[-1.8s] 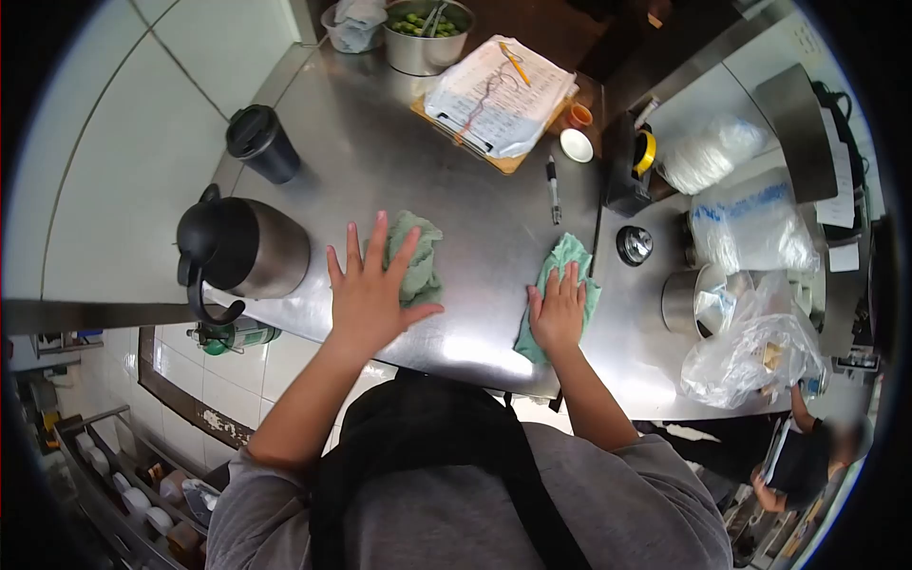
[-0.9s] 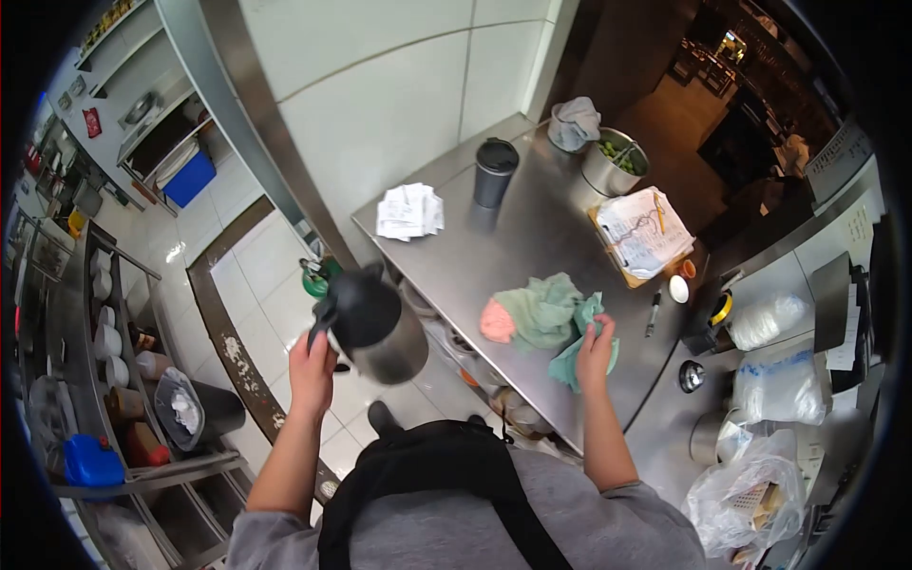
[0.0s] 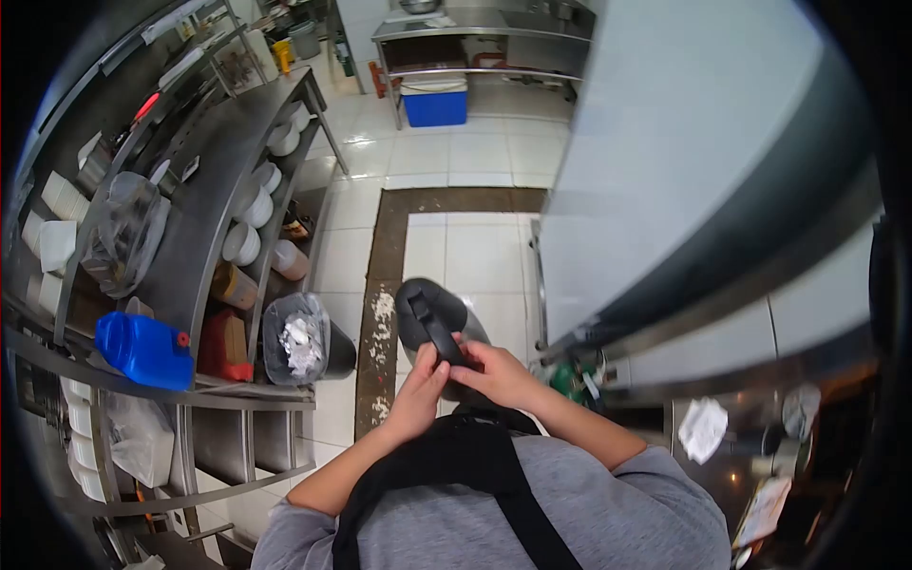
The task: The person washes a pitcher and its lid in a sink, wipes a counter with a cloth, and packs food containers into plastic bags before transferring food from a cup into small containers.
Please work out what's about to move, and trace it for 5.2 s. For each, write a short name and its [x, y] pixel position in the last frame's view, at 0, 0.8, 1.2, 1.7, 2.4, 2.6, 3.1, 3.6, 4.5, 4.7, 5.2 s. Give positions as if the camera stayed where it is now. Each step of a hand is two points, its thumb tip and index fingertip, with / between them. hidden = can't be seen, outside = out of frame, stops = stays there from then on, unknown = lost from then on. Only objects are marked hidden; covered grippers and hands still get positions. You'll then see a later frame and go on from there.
steel pitcher with black top and handle: [436, 325] [421, 98] [482, 42] [493, 15] outside [540, 9] [534, 35] stops
black pitcher lid: [419, 298] [398, 100] [465, 42] [475, 18] [498, 10] [504, 14] [503, 21] [512, 21] [522, 26] [511, 16] [494, 19]
left hand: [445, 359]/[454, 337] [403, 100]/[406, 92] [468, 44]/[482, 32] [479, 16]/[480, 11] [498, 4]/[499, 7] [506, 8]/[502, 11] [502, 12]/[501, 16] [514, 12]/[508, 15] [527, 21]/[522, 19] [517, 12]/[512, 6] [531, 18]/[528, 14]
right hand: [450, 373]/[446, 352] [410, 108]/[416, 121] [475, 53]/[477, 59] [493, 27]/[494, 28] [542, 4]/[542, 4] [539, 12]/[540, 13] [534, 41]/[535, 41] [536, 15]/[538, 10] [562, 6]/[557, 15] [559, 13]/[556, 14] [552, 19]/[550, 21]

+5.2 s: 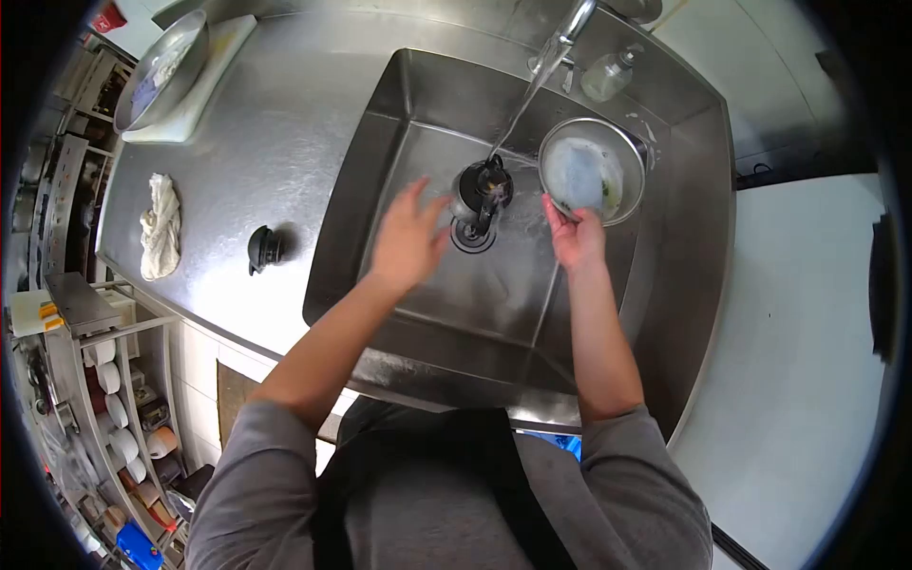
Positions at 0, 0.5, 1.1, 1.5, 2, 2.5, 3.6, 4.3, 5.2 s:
steel pitcher with black top and handle: [483, 191] [502, 181] [515, 207] [517, 219] [514, 212] [526, 222] [526, 222] [526, 222] [452, 174]
small steel pot: [591, 172] [583, 182] [595, 192] [606, 187] [618, 177] [624, 172] [623, 159] [631, 169] [665, 142]
light blue sponge: [581, 177] [578, 185] [584, 199] [586, 197] [594, 186] [595, 181] [602, 178] [602, 178] hidden
left hand: [446, 227]/[448, 194] [488, 193]/[494, 181] [506, 210]/[516, 199] [527, 170]/[553, 169] [482, 192]/[502, 182] [555, 175]/[584, 167] [577, 192]/[597, 178] [504, 160]/[509, 149] [446, 190]/[456, 177]
right hand: [573, 203]/[564, 189] [561, 215]/[561, 202] [575, 227]/[572, 215] [586, 225]/[582, 211] [600, 217]/[597, 204] [606, 215]/[611, 198] [605, 211]/[641, 198] [614, 207]/[603, 190] [500, 93]/[491, 82]

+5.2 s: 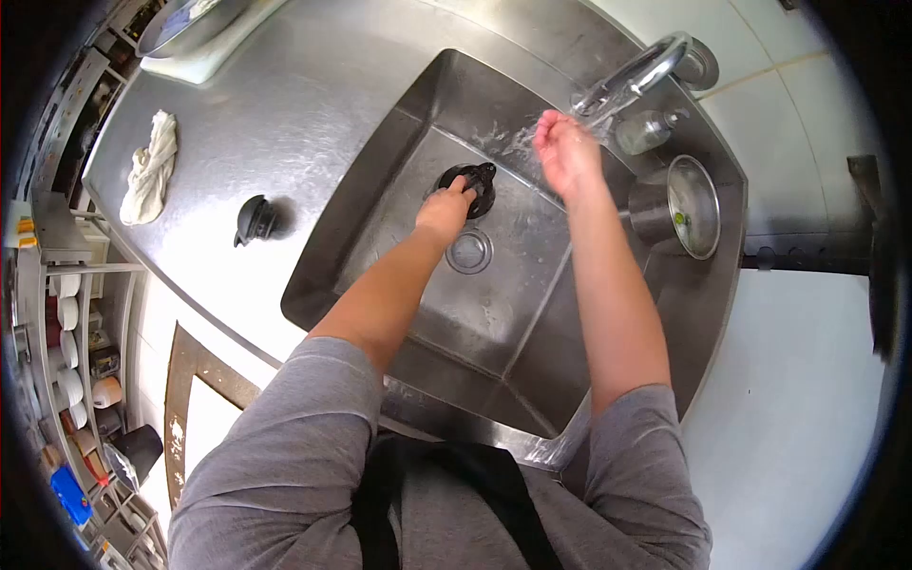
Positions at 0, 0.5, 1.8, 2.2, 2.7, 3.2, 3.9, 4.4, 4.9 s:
steel pitcher with black top and handle: [469, 191] [491, 204] stops
black pitcher lid: [256, 219] [256, 219] [334, 263] [347, 279] [348, 278] [346, 276] hidden hidden [345, 277]
left hand: [458, 205]/[471, 194] [444, 242]/[487, 227] [331, 280]/[335, 232] [344, 297]/[356, 259] [344, 294]/[354, 253] [343, 294]/[352, 250] unknown
right hand: [544, 122]/[539, 109] [512, 216]/[512, 212] [521, 422]/[531, 415] [529, 430]/[533, 428] stops

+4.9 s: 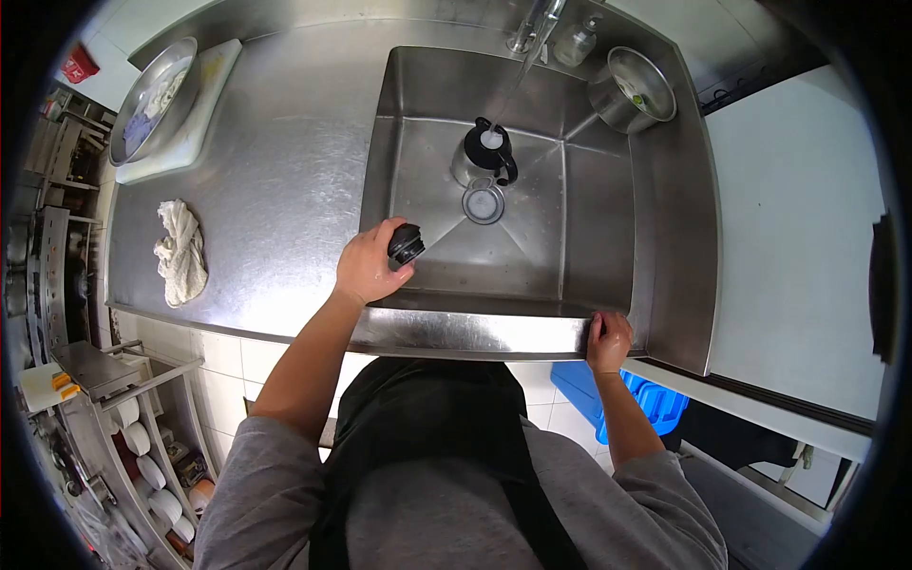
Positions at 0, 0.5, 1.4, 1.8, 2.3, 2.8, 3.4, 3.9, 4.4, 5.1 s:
steel pitcher with black top and handle: [484, 154] [484, 154] [488, 150] [476, 142] [469, 143] [445, 129] [427, 124] stops
black pitcher lid: [405, 244] [486, 139] [480, 136] [483, 148] [470, 141] [443, 120] [430, 119] stops
left hand: [407, 259]/[402, 219] [487, 150]/[488, 113] [478, 137]/[481, 101] [505, 156]/[510, 152] [504, 164]/[493, 153] [449, 123]/[451, 94] [504, 90]/[505, 81] [494, 131]/[492, 117] [436, 178]/[435, 173] [322, 439]/[290, 411]
right hand: [599, 313]/[600, 313] [513, 90]/[507, 85] [489, 165]/[501, 159] [484, 168]/[491, 157] [463, 175]/[467, 158] [487, 130]/[490, 125] [508, 83]/[499, 74] [534, 51]/[525, 62] [522, 117]/[527, 111] [512, 93]/[507, 98]

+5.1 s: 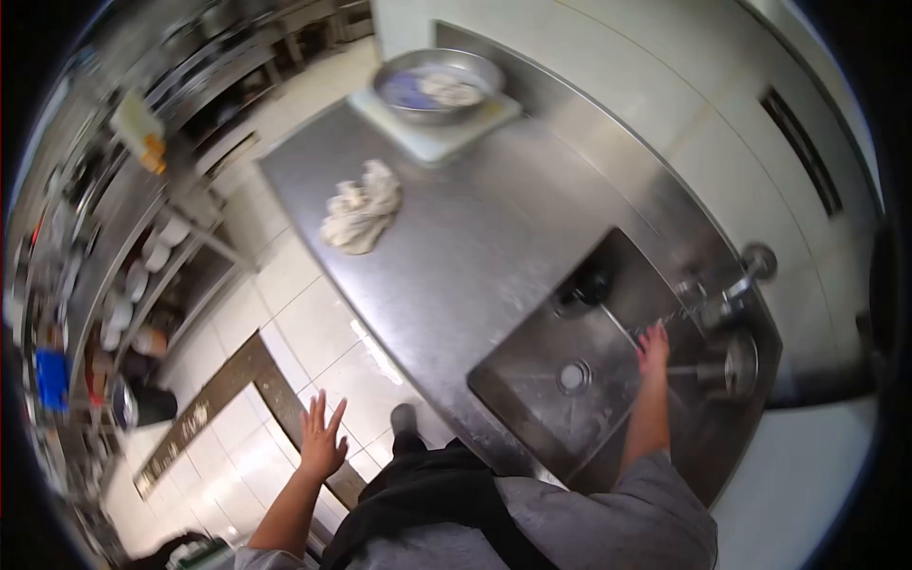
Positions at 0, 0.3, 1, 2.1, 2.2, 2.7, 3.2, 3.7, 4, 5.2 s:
white paper sheets: hidden hidden [65, 330] [65, 330] [65, 330] [65, 330] [65, 330] [64, 317] [42, 316] [25, 314]
left hand: [341, 438]/[343, 400] [308, 539]/[303, 533] [219, 500]/[199, 489] [176, 536]/[178, 541] [164, 538]/[165, 543] [164, 516]/[170, 521] [92, 469]/[91, 469] [106, 457]/[107, 459] [99, 445]/[99, 446] [105, 448]/[106, 449]
right hand: [659, 320]/[652, 319] [582, 379]/[588, 385] [247, 288]/[252, 286] [137, 396]/[141, 386] [127, 418]/[138, 416] [106, 417]/[108, 413] [57, 325]/[57, 325] [62, 318]/[62, 316] [41, 310]/[41, 308] unknown

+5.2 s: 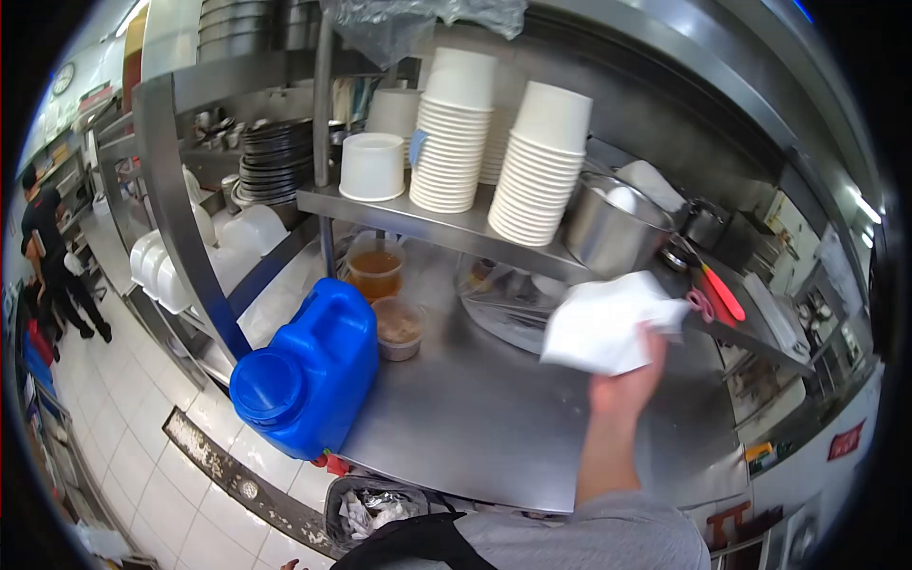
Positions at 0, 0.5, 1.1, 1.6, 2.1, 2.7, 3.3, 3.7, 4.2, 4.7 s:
white paper sheets: [606, 325] [620, 181] hidden hidden hidden hidden hidden hidden hidden hidden
left hand: [307, 568]/[298, 559] outside outside unknown
right hand: [645, 323]/[648, 304] [646, 168]/[638, 180] [290, 428]/[370, 315] outside/[165, 569] unknown

